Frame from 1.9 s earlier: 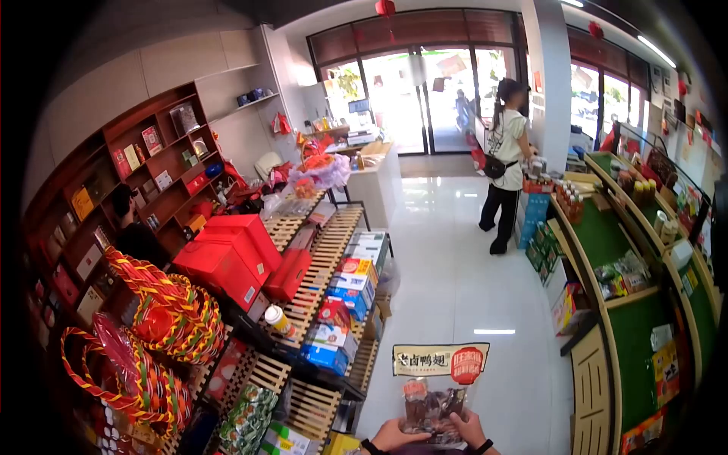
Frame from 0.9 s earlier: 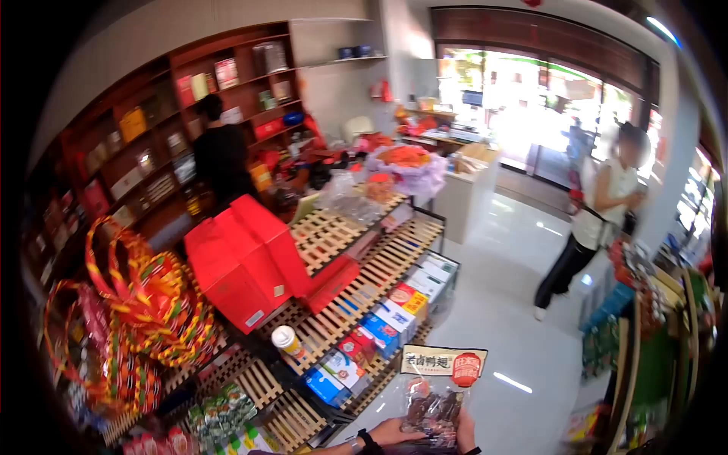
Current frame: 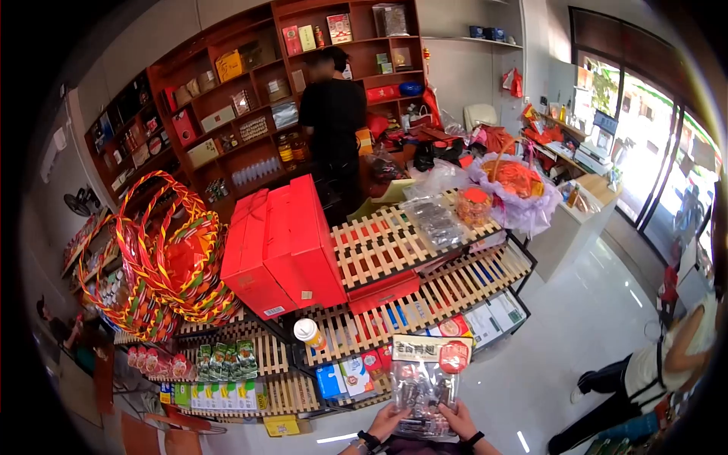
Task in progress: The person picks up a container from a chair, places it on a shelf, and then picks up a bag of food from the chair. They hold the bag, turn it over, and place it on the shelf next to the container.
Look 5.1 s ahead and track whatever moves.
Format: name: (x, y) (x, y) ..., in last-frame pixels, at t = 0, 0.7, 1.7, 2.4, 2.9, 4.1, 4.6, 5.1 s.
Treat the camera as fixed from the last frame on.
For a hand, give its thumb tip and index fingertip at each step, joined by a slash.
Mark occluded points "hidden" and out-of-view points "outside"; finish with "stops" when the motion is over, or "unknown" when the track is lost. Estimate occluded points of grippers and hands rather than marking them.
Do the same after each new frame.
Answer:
clear bag of braised duck wings: (428, 386) (379, 248) (396, 235) (396, 235) (396, 235) (396, 235) (396, 235) hidden
left hand: (408, 408)/(408, 403) (384, 277)/(373, 268) (394, 247)/(376, 240) (434, 370)/(429, 367) (444, 403)/(447, 405) outside outside outside
right hand: (443, 404)/(443, 400) (439, 283)/(433, 279) (440, 328)/(434, 330) (439, 345)/(435, 348) (455, 387)/(446, 390) (414, 400)/(415, 396) outside (361, 417)/(365, 412)

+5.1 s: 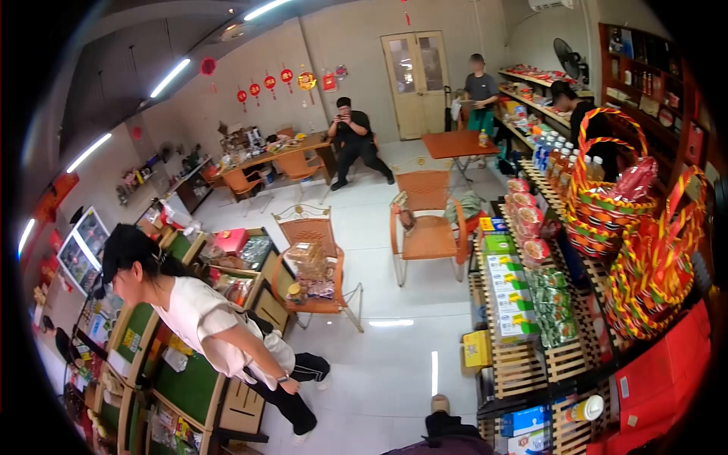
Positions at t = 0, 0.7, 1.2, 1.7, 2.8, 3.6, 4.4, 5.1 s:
left hand: (351, 451)/outside (394, 375)/(394, 376) (364, 378)/(363, 384) (366, 299)/(368, 301) (400, 236)/(400, 239) (425, 205)/(424, 208) (418, 188)/(418, 191) (406, 182)/(406, 185)
right hand: (482, 447)/(485, 449) (459, 369)/(457, 371) (464, 372)/(467, 376) (397, 266)/(397, 270) (435, 203)/(435, 206) (453, 272)/(454, 275) (442, 242)/(442, 246) (435, 231)/(435, 235)

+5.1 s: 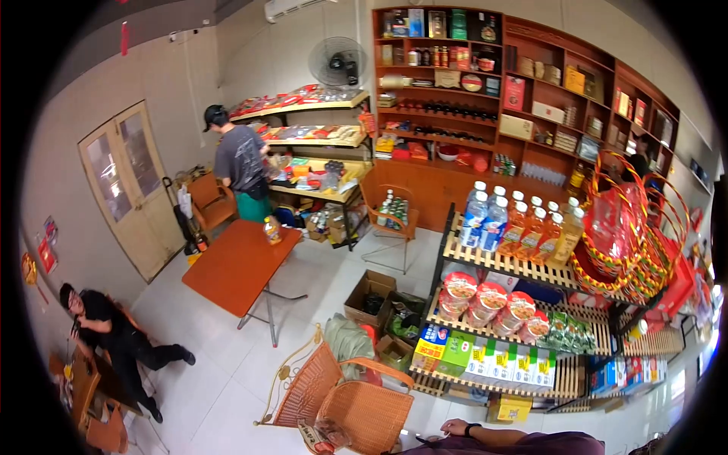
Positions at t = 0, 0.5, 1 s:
left hand: (345, 440)/(345, 439) (399, 432)/(397, 429) (453, 446)/(451, 441)
right hand: (439, 427)/(439, 429) (443, 450)/(440, 451) (472, 447)/(474, 443)

